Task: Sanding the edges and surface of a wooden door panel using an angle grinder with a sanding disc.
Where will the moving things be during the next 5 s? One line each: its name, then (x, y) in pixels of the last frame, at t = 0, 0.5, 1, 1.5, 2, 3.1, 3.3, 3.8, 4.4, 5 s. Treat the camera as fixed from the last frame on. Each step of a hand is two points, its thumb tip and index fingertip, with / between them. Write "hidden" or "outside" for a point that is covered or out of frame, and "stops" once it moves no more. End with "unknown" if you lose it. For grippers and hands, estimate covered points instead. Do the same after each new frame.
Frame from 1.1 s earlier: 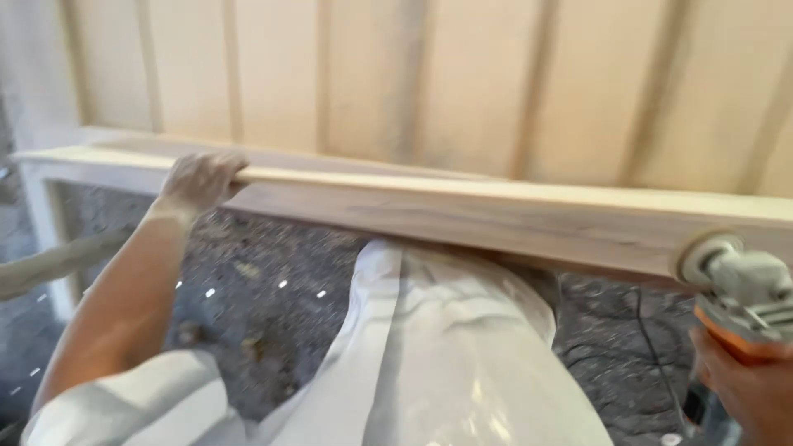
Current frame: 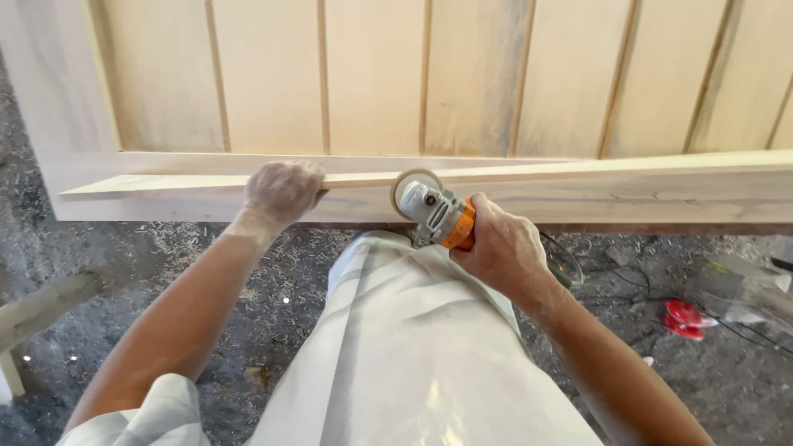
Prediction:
orange and silver angle grinder: (451, 223) (535, 223) (609, 216) (721, 233) (550, 257) (96, 269) (112, 267) (249, 257) (437, 246) (613, 236)
long curved wooden board: (477, 188) (448, 195) (432, 193) (421, 192) (481, 200) (413, 227) (413, 227) (450, 215) (496, 202) (477, 197)
left hand: (318, 168)/(299, 186) (304, 184)/(275, 186) (278, 185)/(250, 184) (246, 195)/(229, 188) (186, 209)/(177, 206) (135, 214)/(136, 202) (130, 214)/(134, 201) (136, 206)/(140, 192) (136, 187)/(140, 176) (98, 181)/(97, 172)
right hand: (452, 243)/(472, 214) (526, 246)/(549, 219) (596, 238)/(622, 216) (690, 238)/(717, 229) (518, 267)/(555, 244) (103, 298)/(115, 252) (122, 298)/(136, 257) (248, 288)/(267, 249) (429, 273)/(453, 248) (586, 255)/(625, 227)

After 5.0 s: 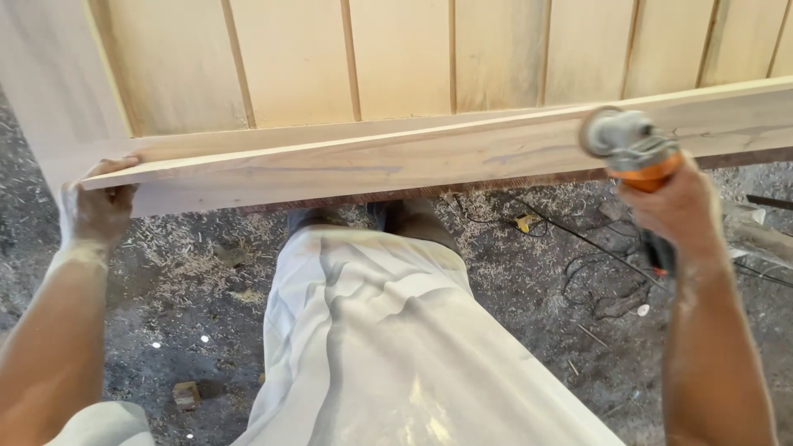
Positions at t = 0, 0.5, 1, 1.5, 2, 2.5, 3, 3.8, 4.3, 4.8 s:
orange and silver angle grinder: (644, 168) (636, 271) (516, 316) (494, 292) (445, 267) (220, 209) (219, 206) (244, 153) (367, 171) (545, 147)
long curved wooden board: (502, 147) (473, 150) (494, 146) (507, 137) (520, 147) (485, 126) stops
left hand: (140, 175)/(138, 166) (127, 173)/(133, 150) (155, 158)/(179, 141) (279, 195)/(264, 140) (315, 181)/(319, 154) (93, 176)/(89, 150) (97, 166)/(91, 137) (133, 181)/(131, 147) (249, 153)/(217, 107) (363, 161)/(340, 108)
right hand: (618, 191)/(655, 158) (612, 267)/(633, 259) (500, 311)/(516, 300) (476, 290)/(492, 281) (417, 275)/(446, 259) (226, 234)/(241, 205) (222, 232)/(237, 198) (239, 183)/(263, 156) (361, 195)/(385, 171) (520, 162)/(551, 151)

